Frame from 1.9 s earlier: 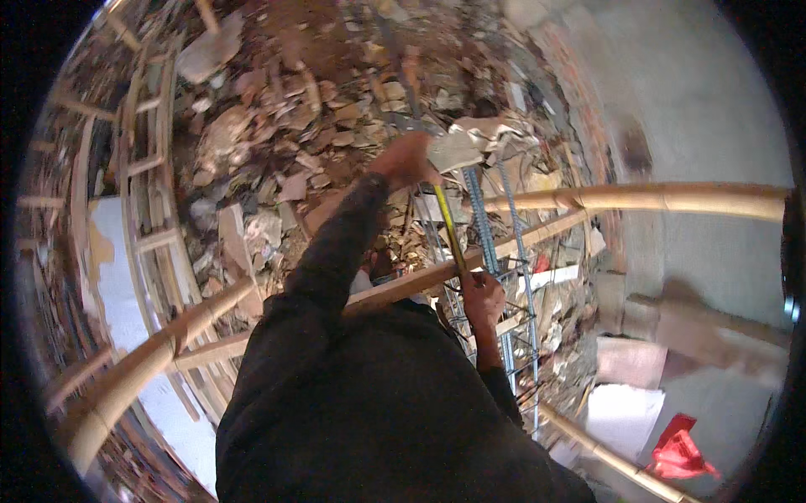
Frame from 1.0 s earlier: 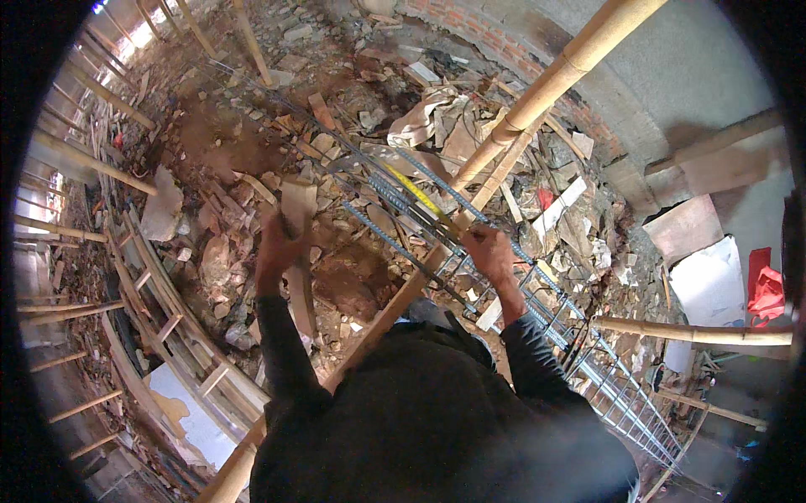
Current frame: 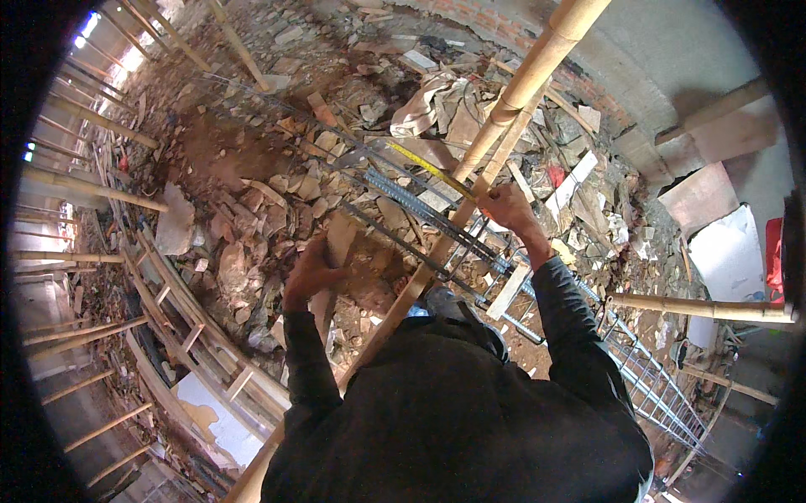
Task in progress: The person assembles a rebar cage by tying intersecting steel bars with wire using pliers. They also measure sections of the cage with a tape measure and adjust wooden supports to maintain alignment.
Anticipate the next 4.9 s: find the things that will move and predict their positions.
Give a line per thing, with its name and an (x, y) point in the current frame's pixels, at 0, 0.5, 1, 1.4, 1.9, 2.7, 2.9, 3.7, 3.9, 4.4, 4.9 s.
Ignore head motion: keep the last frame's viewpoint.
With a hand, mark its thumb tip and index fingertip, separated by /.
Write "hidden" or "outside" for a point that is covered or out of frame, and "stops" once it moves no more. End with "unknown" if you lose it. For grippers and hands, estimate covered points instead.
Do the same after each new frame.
orange tape measure with yellow blade: (479, 197) (506, 213) (506, 218) (505, 219) (504, 219) (456, 275) (467, 282) (464, 283) (464, 284) (461, 280) (489, 241)
long wooden block: (331, 267) (332, 271) (342, 272) (351, 280) (367, 283) (323, 240) (325, 244) (325, 239) (324, 238) (316, 237) (305, 274)
left hand: (349, 272)/(340, 237) (351, 284)/(340, 251) (357, 276)/(351, 243) (369, 287)/(359, 254) (387, 292)/(382, 261) (336, 224)/(323, 204) (337, 227)/(325, 208) (341, 224)/(333, 203) (340, 225)/(329, 201) (331, 224)/(321, 198) (327, 286)/(318, 249)
right hand: (477, 200)/(489, 205) (501, 212)/(506, 210) (505, 220)/(511, 219) (504, 221)/(506, 220) (503, 218)/(506, 217) (457, 275)/(460, 273) (466, 282)/(472, 282) (463, 283)/(467, 282) (462, 284)/(466, 284) (458, 282)/(465, 275) (491, 219)/(479, 214)

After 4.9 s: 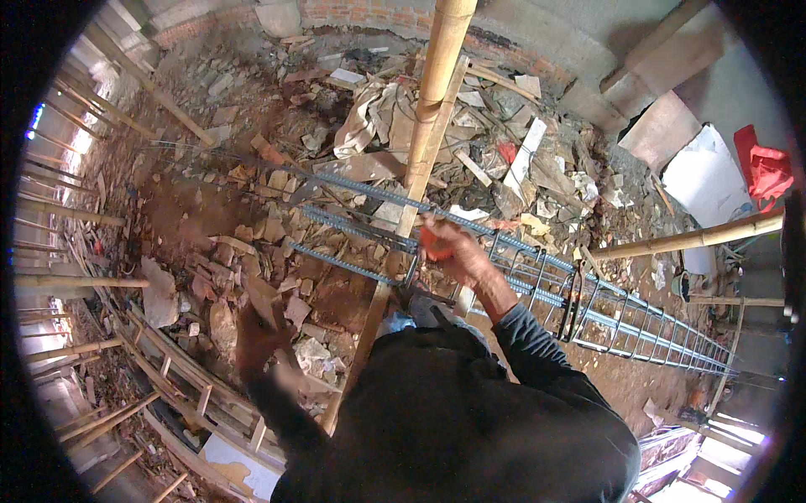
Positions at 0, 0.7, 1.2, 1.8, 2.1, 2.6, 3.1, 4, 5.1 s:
orange tape measure with yellow blade: (435, 244) (497, 112) (492, 114) (487, 128) (459, 152) (444, 129) stops
long wooden block: (271, 321) (299, 346) (306, 344) (296, 347) (260, 362) (342, 276) (344, 294) (375, 186) (367, 223)
short wooden spacer stick: (465, 299) (465, 299) (465, 299) (465, 299) (465, 299) (465, 299) (474, 285) (478, 360) (447, 305)
left hand: (293, 327)/(277, 294) (326, 353)/(306, 320) (337, 346)/(315, 313) (325, 349)/(300, 312) (301, 345)/(268, 313) (376, 295)/(351, 264) (379, 325)/(355, 292) (406, 179)/(388, 134) (453, 314)/(450, 302)
right hand: (430, 222)/(420, 219) (482, 107)/(497, 105) (472, 112)/(490, 109) (469, 127)/(476, 127) (458, 142)/(455, 147) (487, 233)/(497, 227) (453, 297)/(481, 268) (453, 352)/(462, 342) (455, 281)/(444, 283)

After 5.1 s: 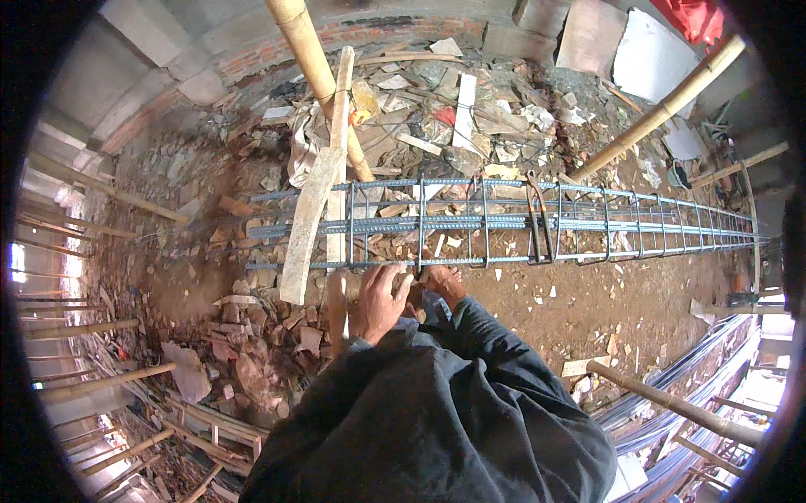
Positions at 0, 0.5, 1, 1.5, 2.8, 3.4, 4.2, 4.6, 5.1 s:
long wooden block: (307, 224) (307, 224) (307, 224) (307, 224) (285, 202) (249, 235) (242, 231) (284, 199) (281, 222)
short wooden spacer stick: (413, 273) (412, 267) (414, 268) (416, 269) (452, 274) (447, 277) (453, 288) (457, 295) (501, 211)
left hand: (410, 276)/(403, 265) (418, 270)/(413, 261) (414, 267)/(412, 266) (418, 269)/(420, 265) (295, 232)/(281, 215) (248, 240)/(250, 229) (244, 230)/(239, 217) (292, 221)/(282, 200) (340, 226)/(326, 200)
right hand: (420, 249)/(414, 256) (413, 272)/(415, 254) (415, 272)/(415, 254) (417, 267)/(421, 263) (452, 287)/(456, 290) (444, 293)/(450, 296) (444, 299)/(451, 299) (458, 305)/(469, 289) (502, 230)/(507, 212)

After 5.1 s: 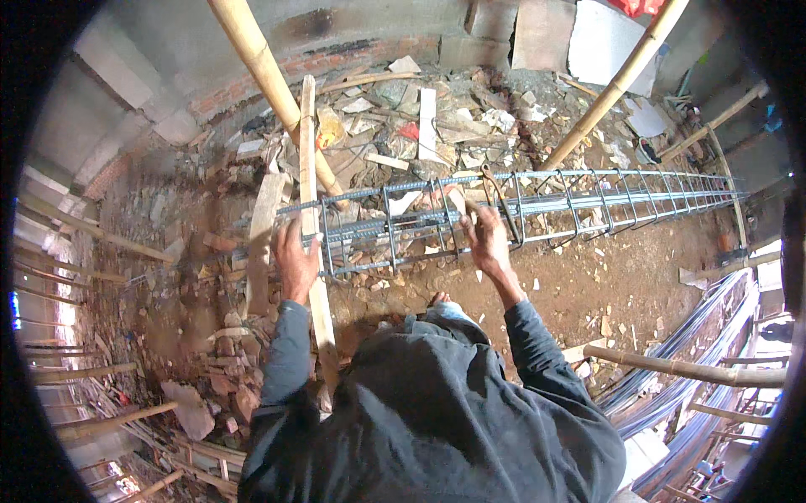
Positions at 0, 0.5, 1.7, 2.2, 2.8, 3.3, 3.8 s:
short wooden spacer stick: (458, 202) (419, 256) (430, 260) (428, 258) (430, 258) (430, 256) (377, 233)
left hand: (315, 239)/(300, 216) (385, 268)/(381, 260) (413, 269)/(419, 253) (413, 267)/(416, 252) (412, 269)/(416, 252) (413, 268)/(416, 252) (393, 247)/(384, 240)
right hand: (464, 222)/(466, 205) (439, 263)/(433, 249) (469, 228)/(464, 233) (438, 221)/(452, 225) (437, 195)/(441, 197) stops

